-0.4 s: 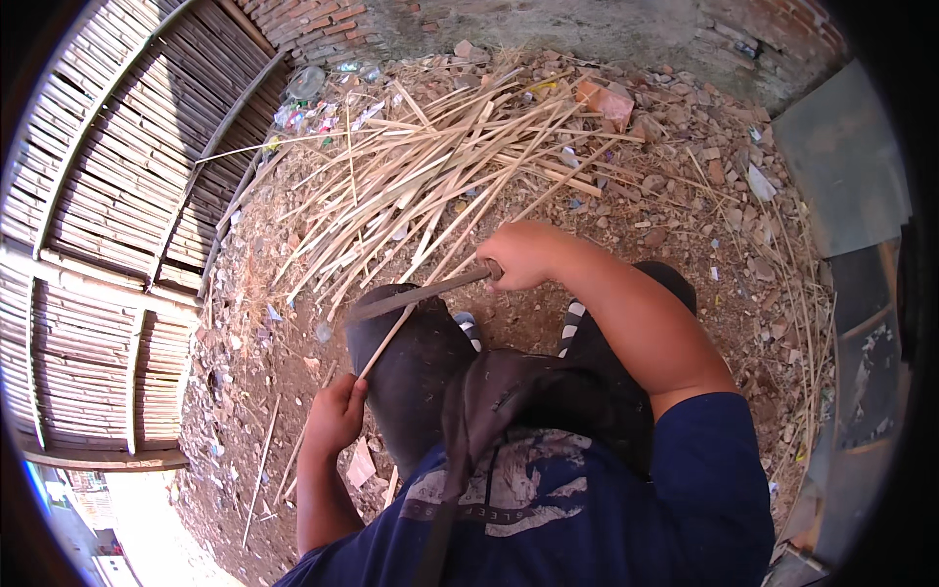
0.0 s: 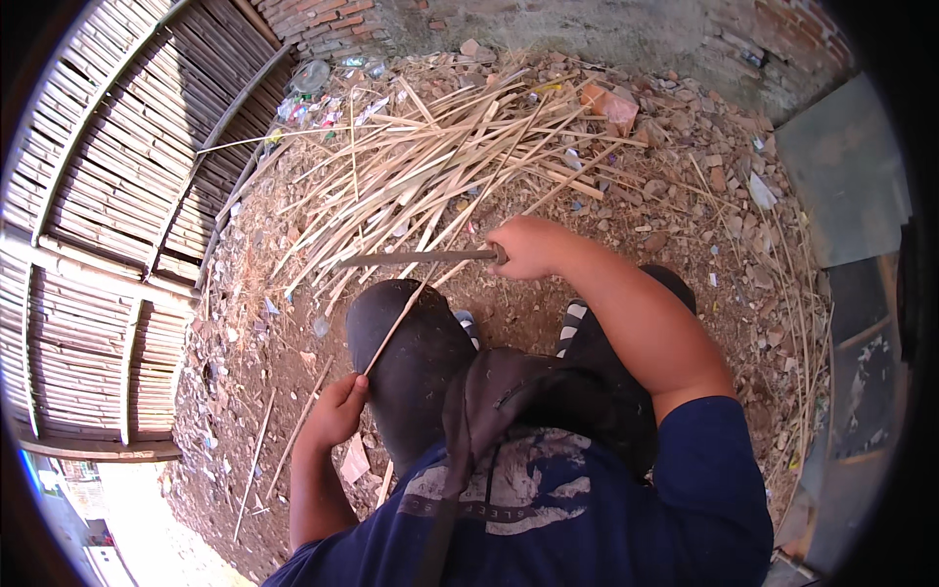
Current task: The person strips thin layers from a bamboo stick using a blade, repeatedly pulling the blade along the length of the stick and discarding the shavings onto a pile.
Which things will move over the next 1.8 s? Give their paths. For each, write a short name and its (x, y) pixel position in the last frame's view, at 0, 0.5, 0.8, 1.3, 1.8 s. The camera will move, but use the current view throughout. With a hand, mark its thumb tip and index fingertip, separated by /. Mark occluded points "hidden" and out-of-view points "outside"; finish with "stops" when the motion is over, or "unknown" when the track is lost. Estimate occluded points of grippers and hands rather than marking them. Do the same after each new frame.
long metal knife: (425, 257) (426, 270) (552, 178) (592, 96) (571, 95)
thin bamboo strip: (431, 274) (433, 266) (444, 255) (497, 183) (482, 196)
left hand: (365, 380)/(365, 399) (364, 378)/(361, 394) (361, 372)/(360, 385) (415, 275)/(425, 244) (436, 402)/(463, 368)
right hand: (497, 278)/(503, 253) (499, 281)/(500, 250) (542, 198)/(560, 187) (591, 155)/(614, 151) (581, 159)/(607, 143)

